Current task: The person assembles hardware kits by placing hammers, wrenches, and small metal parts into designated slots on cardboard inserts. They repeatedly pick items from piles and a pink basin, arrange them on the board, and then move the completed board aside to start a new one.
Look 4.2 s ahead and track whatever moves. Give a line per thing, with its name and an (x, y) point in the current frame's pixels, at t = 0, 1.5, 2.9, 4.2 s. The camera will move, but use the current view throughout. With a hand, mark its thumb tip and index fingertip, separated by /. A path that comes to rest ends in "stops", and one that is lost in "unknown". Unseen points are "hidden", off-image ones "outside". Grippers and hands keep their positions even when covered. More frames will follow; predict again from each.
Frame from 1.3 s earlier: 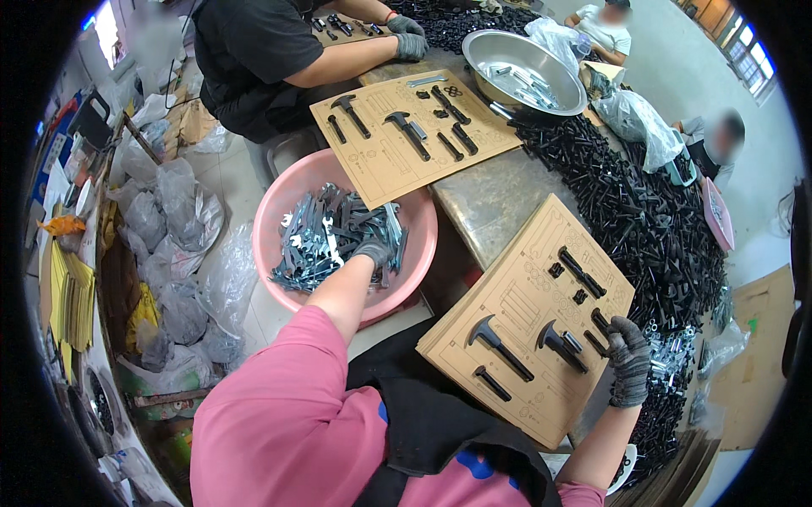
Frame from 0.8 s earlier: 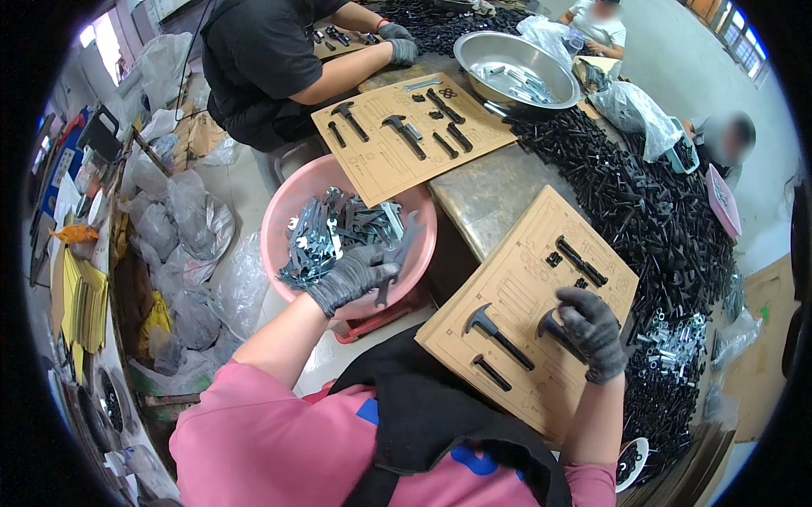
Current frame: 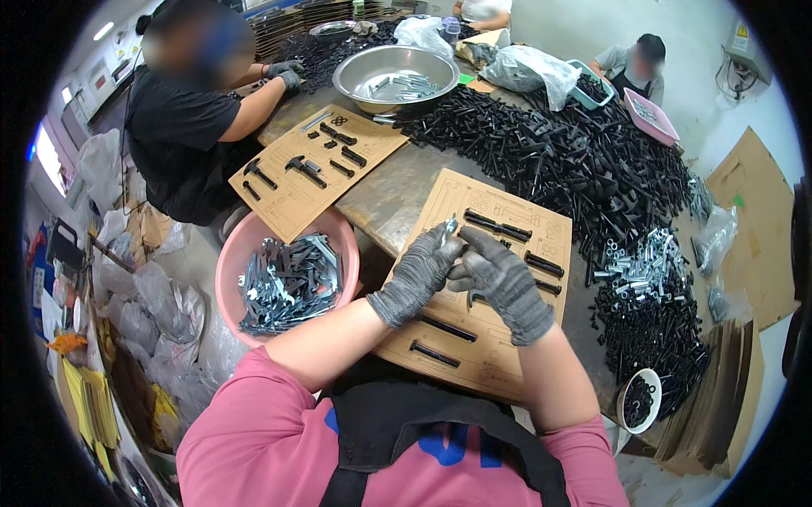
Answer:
silver open-end wrench: (448, 231) (453, 192) (436, 221) (436, 221)
bunch of black washers: hidden hidden (490, 184) (488, 204)
left hand: (459, 241)/(462, 227) (449, 208)/(444, 196) (485, 191)/(487, 187) (462, 198)/(467, 193)
right hand: (472, 254)/(467, 233) (637, 395)/(641, 385) (497, 189)/(488, 186) (506, 189)/(503, 192)

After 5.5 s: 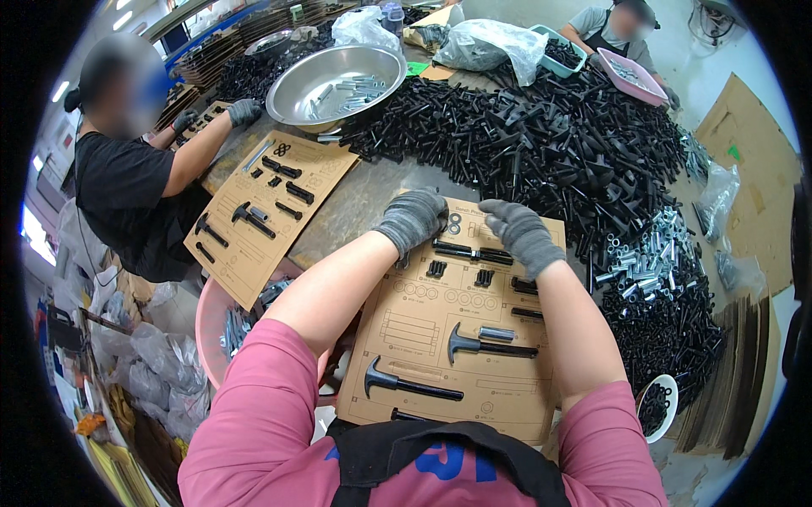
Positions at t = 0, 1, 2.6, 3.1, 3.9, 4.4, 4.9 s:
silver open-end wrench: (402, 261) (414, 237) stops
left hand: (441, 220)/(440, 217) (406, 287)/(406, 261) unknown
right hand: (488, 221)/(483, 207) (672, 365)/(676, 358) unknown

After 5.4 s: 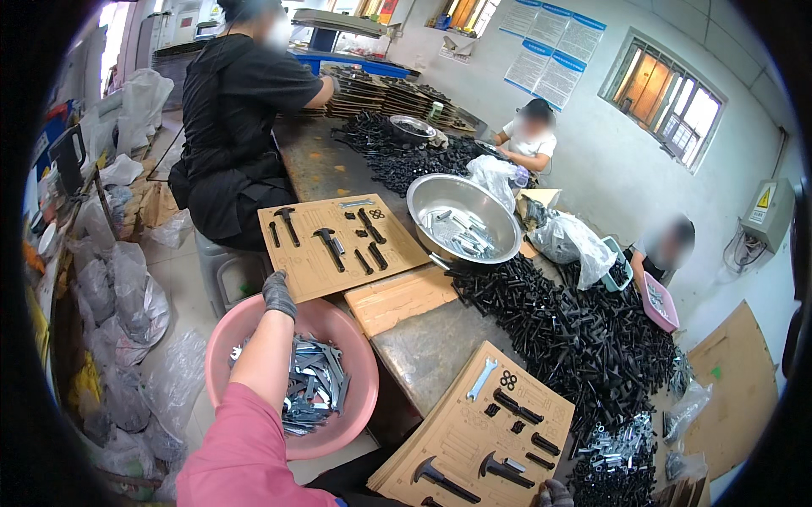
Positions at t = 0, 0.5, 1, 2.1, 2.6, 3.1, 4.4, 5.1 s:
printed cardboard kit board: (340, 241) (331, 229) (357, 167) stops
printed cardboard kit board: (485, 440) (485, 440) (485, 440) (486, 443) (486, 443) (487, 443) (421, 396) (388, 355)
left hand: (282, 266)/(287, 268) (272, 253)/(275, 257) (316, 344)/(317, 334) (374, 488)/(394, 450) (372, 479)/(394, 451) (375, 481)/(392, 445) (306, 374)/(321, 360) (327, 392)/(339, 374)

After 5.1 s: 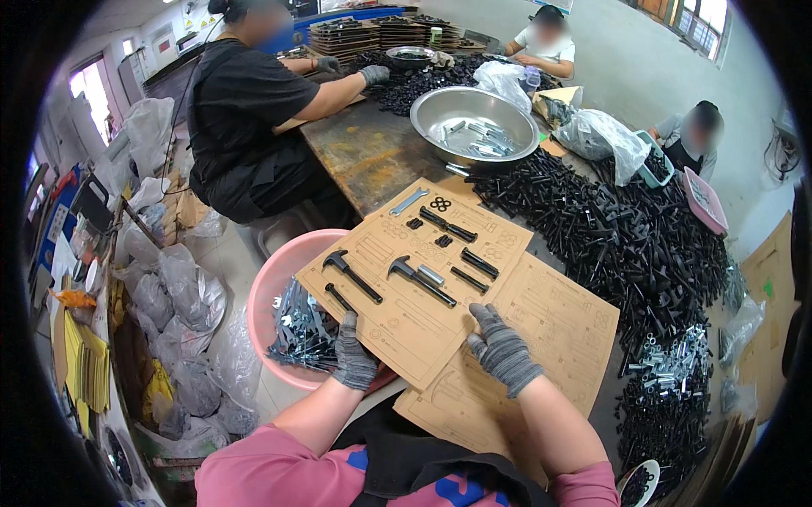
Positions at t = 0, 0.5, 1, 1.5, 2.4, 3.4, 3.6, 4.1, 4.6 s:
printed cardboard kit board: (416, 273) (380, 230) (369, 202) (380, 200) stops
black hammer-shaped T-bolt: hidden hidden hidden hidden hidden (640, 333) (589, 352) (537, 399) (555, 397)
black hammer-shaped T-bolt: hidden hidden hidden hidden hidden (652, 345) (607, 358) (628, 389) (606, 389)
left hand: (349, 315)/(365, 298) (307, 248)/(329, 241) (296, 212)/(303, 216) (395, 213)/(379, 185) (545, 339)/(552, 314) (558, 344)/(565, 324) (600, 367)/(599, 365) (536, 398)/(549, 392) (560, 399)/(569, 379)
right hand: (471, 336)/(476, 305) (490, 337)/(493, 311) (572, 381)/(578, 360) (566, 403)/(571, 381) (640, 290)/(654, 271) (633, 376)/(643, 369) (584, 399)/(598, 393) (617, 423)/(627, 415) (589, 428)/(602, 423)

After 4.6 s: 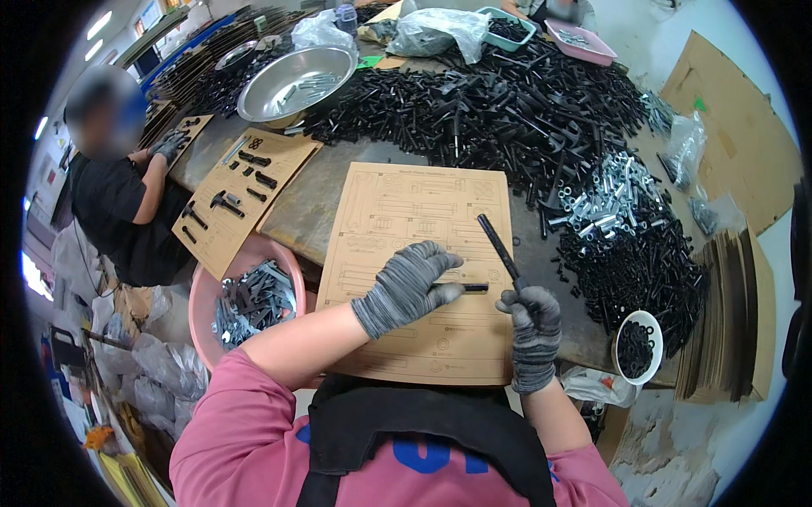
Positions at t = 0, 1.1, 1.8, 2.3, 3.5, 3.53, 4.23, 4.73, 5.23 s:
black hammer-shaped T-bolt: (459, 288) (440, 286) stops
black hammer-shaped T-bolt: (502, 256) (384, 331) (374, 327) stops
silver metal sleeve: hidden hidden hidden (549, 207) (444, 272) stops
bunch of black bolts: hidden hidden hidden hidden hidden hidden (662, 248) (674, 249) (573, 210)
left hand: (457, 288)/(458, 263) (381, 344)/(388, 318) (395, 241)/(391, 212) (396, 238)/(392, 210) (387, 237)/(386, 212) (387, 237)/(386, 212) (387, 237)/(386, 213) (386, 236)/(385, 212) (472, 252)/(480, 221)
right hand: (512, 307)/(522, 296) (487, 322)/(488, 302) (596, 219)/(599, 202) (560, 212)/(559, 212) (658, 260)/(675, 247) (655, 259)/(673, 248) (655, 257)/(665, 247) (666, 244)/(669, 239) (572, 205)/(575, 200)

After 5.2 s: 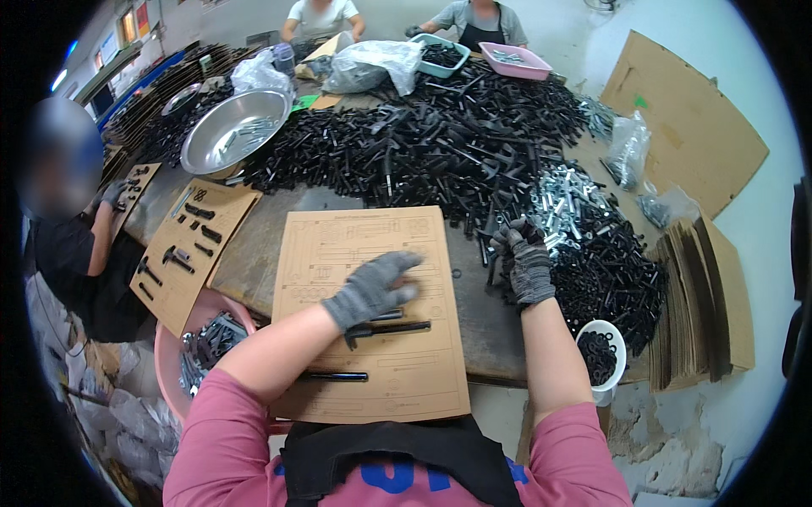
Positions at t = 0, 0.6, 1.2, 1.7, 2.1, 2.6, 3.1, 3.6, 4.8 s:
bunch of black bolts: (511, 233) (397, 229) (381, 257) (398, 269) (418, 269) stops
black hex bolt: hidden hidden (391, 271) (418, 293) stops
black hex bolt: hidden hidden hidden (486, 292) (494, 299) (494, 302) (501, 304) (505, 308) (335, 405)
left hand: (411, 291)/(416, 259) (407, 223)/(415, 224) (382, 261)/(382, 252) (390, 280)/(392, 258) (413, 278)/(406, 261) (406, 277)/(408, 262) (400, 277)/(408, 258) (409, 296)/(411, 284) (350, 273)/(350, 262)
right hand: (509, 229)/(513, 224) (439, 258)/(434, 253) (420, 286)/(419, 276) (472, 295)/(472, 283) (480, 301)/(480, 289) (479, 305)/(479, 293) (485, 306)/(486, 293) (488, 308)/(490, 297) (354, 411)/(358, 401)

